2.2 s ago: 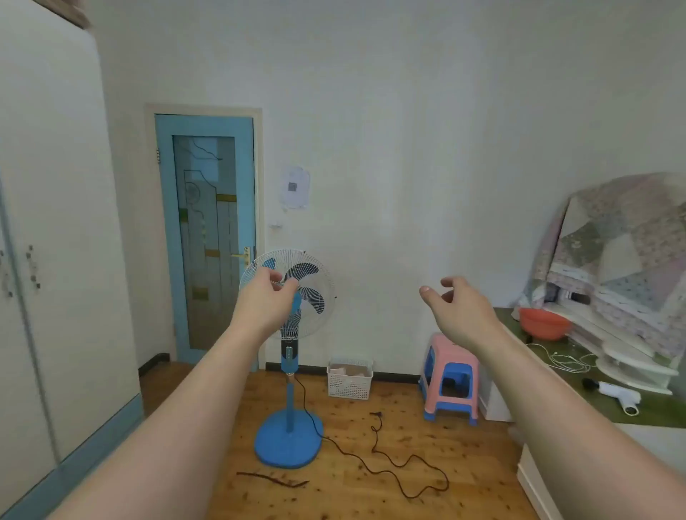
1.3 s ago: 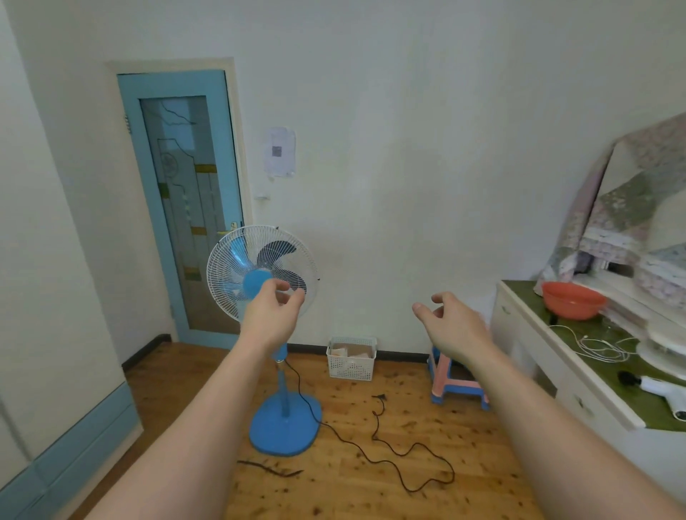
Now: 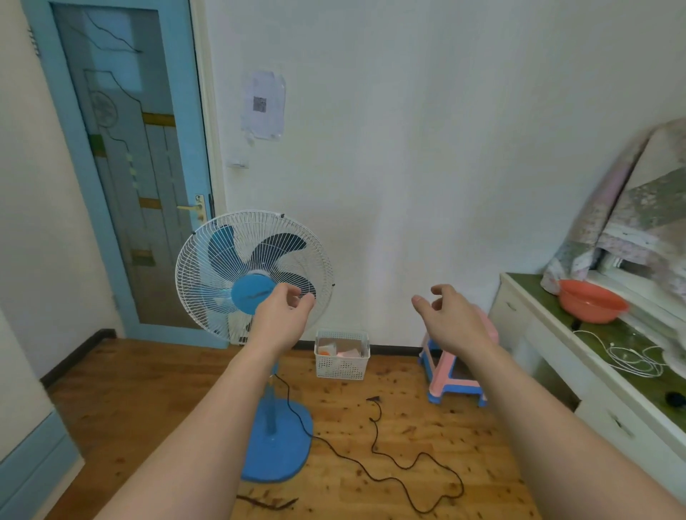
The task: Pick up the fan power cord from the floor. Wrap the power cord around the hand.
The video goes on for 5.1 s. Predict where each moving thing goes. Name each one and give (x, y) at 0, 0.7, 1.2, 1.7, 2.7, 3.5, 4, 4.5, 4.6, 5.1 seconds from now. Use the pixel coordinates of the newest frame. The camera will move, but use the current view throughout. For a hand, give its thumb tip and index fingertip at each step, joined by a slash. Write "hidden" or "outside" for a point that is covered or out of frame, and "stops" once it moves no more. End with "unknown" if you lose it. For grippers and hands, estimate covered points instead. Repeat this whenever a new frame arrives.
black fan power cord: (399, 480) (399, 480) (399, 480) (399, 480) (399, 480) (399, 480) (399, 480) (399, 480) (399, 480) (372, 423)
left hand: (310, 290)/(300, 288) (357, 282)/(347, 283) (407, 279)/(396, 280) (413, 278)/(402, 279) (373, 298)/(369, 300) (375, 347)/(371, 352) (371, 385)/(366, 387) (362, 395)/(360, 396) (360, 396)/(358, 397) (358, 401)/(351, 393)
right hand: (416, 291)/(434, 284) (435, 285)/(448, 280) (467, 279)/(473, 276) (466, 277)/(470, 276) (401, 298)/(409, 299) (395, 353)/(402, 357) (385, 391)/(389, 388) (378, 409)/(379, 397) (377, 410)/(378, 398) (367, 396)/(364, 394)

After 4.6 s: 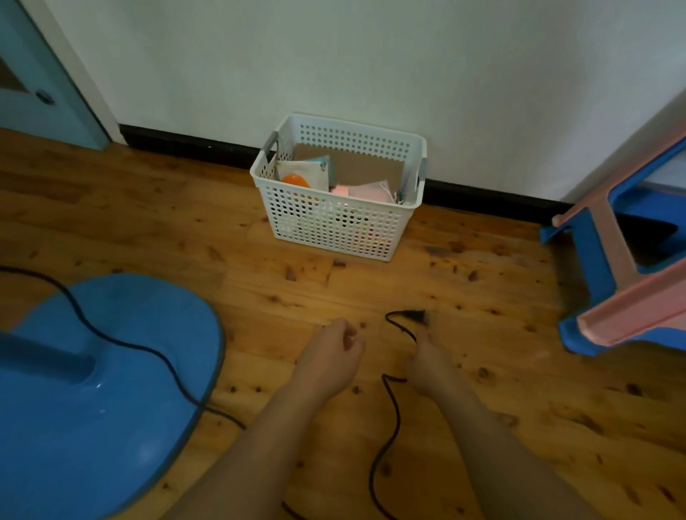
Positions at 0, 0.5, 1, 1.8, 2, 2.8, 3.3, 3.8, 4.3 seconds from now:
black fan power cord: (392, 436) (379, 427) (344, 419) outside outside hidden hidden hidden hidden
left hand: (361, 331)/(357, 330) (352, 345)/(335, 309) (306, 311)/(307, 349) (163, 212)/(251, 215) outside/(54, 212) outside unknown
right hand: (411, 358)/(422, 324) (386, 334)/(378, 325) (353, 300)/(340, 303) (248, 339)/(229, 341) (179, 420)/(163, 400) unknown

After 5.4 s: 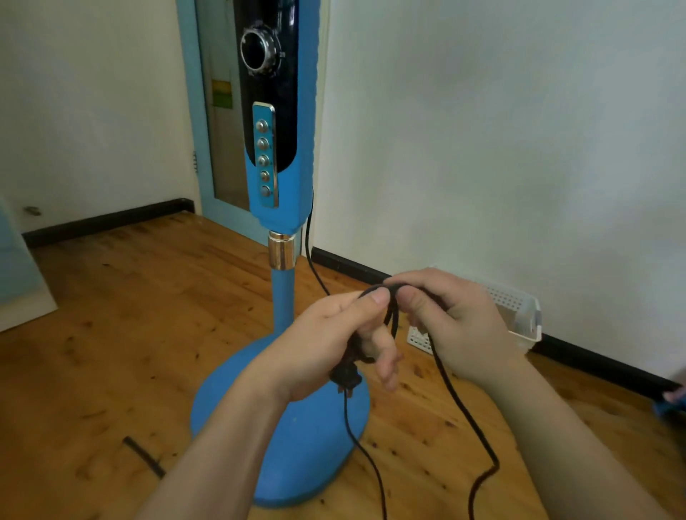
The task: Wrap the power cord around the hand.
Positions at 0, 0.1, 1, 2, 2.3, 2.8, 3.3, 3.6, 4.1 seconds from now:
black fan power cord: (384, 311) (378, 300) (351, 272) (387, 306) (384, 308) (373, 307) (352, 278) (332, 265) (340, 258)
left hand: (388, 292)/(383, 335) (378, 283)/(375, 321) (373, 273)/(397, 248) (400, 291)/(402, 326) (408, 303)/(410, 337) (405, 314)/(418, 328) (382, 270)/(414, 256) (358, 264)/(384, 239) (367, 250)/(386, 233)
right hand: (400, 288)/(382, 280) (396, 286)/(373, 273) (367, 330)/(379, 349) (412, 305)/(409, 304) (404, 304)/(396, 299) (398, 294)/(387, 280) (380, 298)/(359, 301) (367, 319)/(367, 345) (368, 323)/(384, 346)

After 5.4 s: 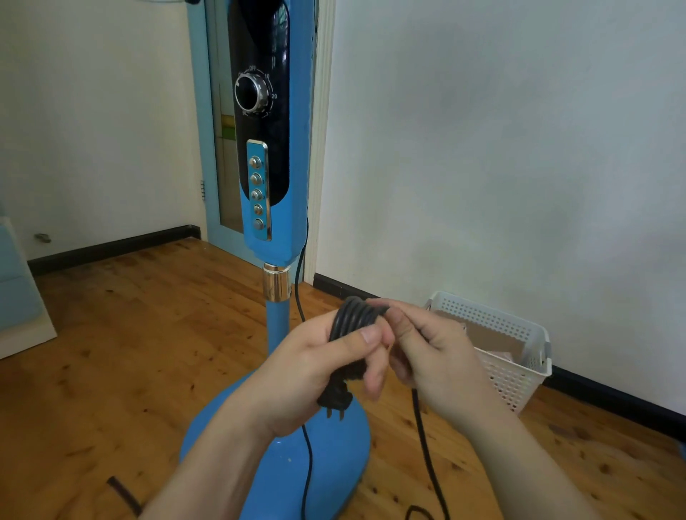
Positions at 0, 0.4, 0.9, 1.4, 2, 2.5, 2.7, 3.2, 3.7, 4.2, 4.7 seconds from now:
black fan power cord: (354, 327) (330, 303) (330, 295) (313, 296) (354, 328) (340, 321) (333, 307) (337, 300) (335, 301) (343, 336) (351, 334)
left hand: (378, 322)/(389, 352) (357, 298)/(382, 271) (348, 301)/(375, 290) (337, 298)/(367, 287) (377, 323)/(376, 368) (368, 325)/(389, 343) (358, 307)/(385, 292) (362, 303)/(381, 279) (355, 310)/(368, 313) (369, 334)/(354, 379) (378, 343)/(364, 378)
right hand: (385, 309)/(361, 299) (363, 337)/(355, 349) (363, 350)/(375, 372) (353, 355)/(372, 373) (383, 332)/(391, 322) (385, 317)/(362, 295) (369, 338)/(356, 350) (371, 377)/(356, 352) (369, 368)/(349, 359) (381, 367)/(363, 364) (383, 324)/(360, 300)

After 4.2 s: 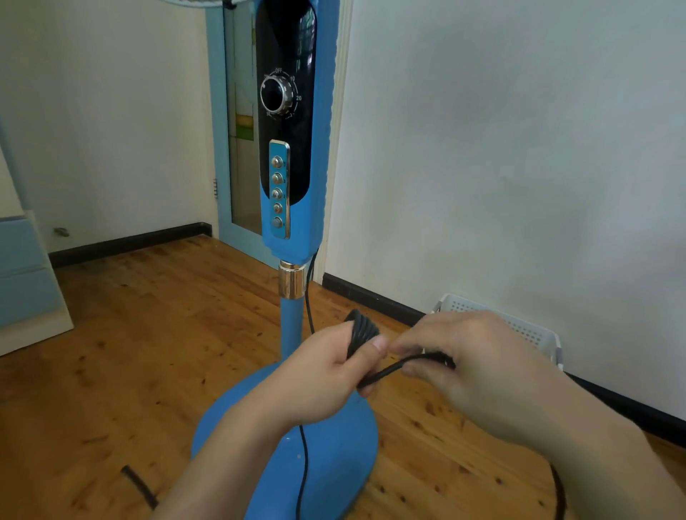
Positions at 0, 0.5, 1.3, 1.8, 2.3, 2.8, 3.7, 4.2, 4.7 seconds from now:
black fan power cord: (362, 333) (370, 332) (341, 291) (355, 314) (370, 342) (369, 326) (346, 291) (368, 332) (382, 330)
left hand: (388, 332)/(372, 375) (398, 340)/(384, 374) (369, 288)/(386, 313) (378, 321)/(371, 337) (394, 355)/(375, 374) (394, 324)/(381, 375) (374, 301)/(385, 317) (384, 316)/(384, 359) (402, 325)/(400, 372)
right hand: (400, 364)/(383, 361) (401, 322)/(379, 298) (368, 380)/(363, 384) (399, 362)/(366, 345) (408, 310)/(403, 303) (401, 310)/(376, 304) (367, 368)/(379, 382) (414, 331)/(401, 318) (412, 315)/(383, 307)

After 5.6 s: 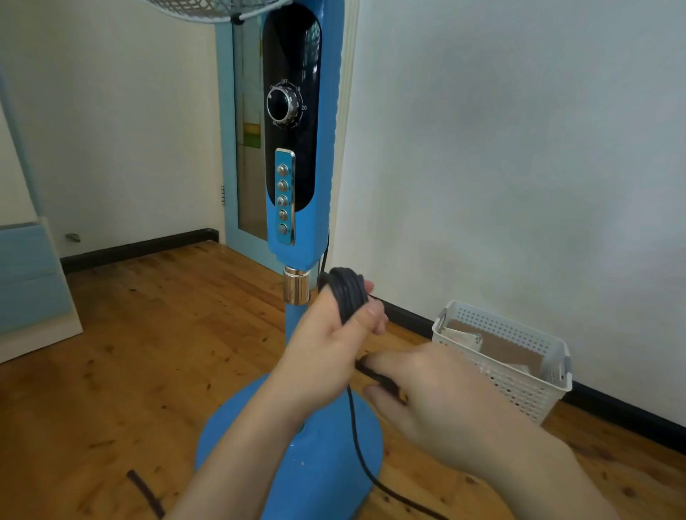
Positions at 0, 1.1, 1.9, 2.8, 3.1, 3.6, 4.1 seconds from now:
black fan power cord: (347, 294) (389, 363) (339, 303) (346, 327) (367, 347) (377, 347) (353, 306)
left hand: (374, 304)/(379, 317) (417, 371)/(389, 402) (360, 286)/(368, 305) (372, 327)/(365, 353) (399, 370)/(384, 377) (406, 355)/(379, 395) (375, 297)/(376, 321)
right hand: (361, 382)/(368, 380) (422, 308)/(414, 312) (363, 361)/(346, 343) (401, 353)/(375, 343) (422, 318)/(408, 304) (413, 321)/(393, 315) (383, 333)/(363, 323)

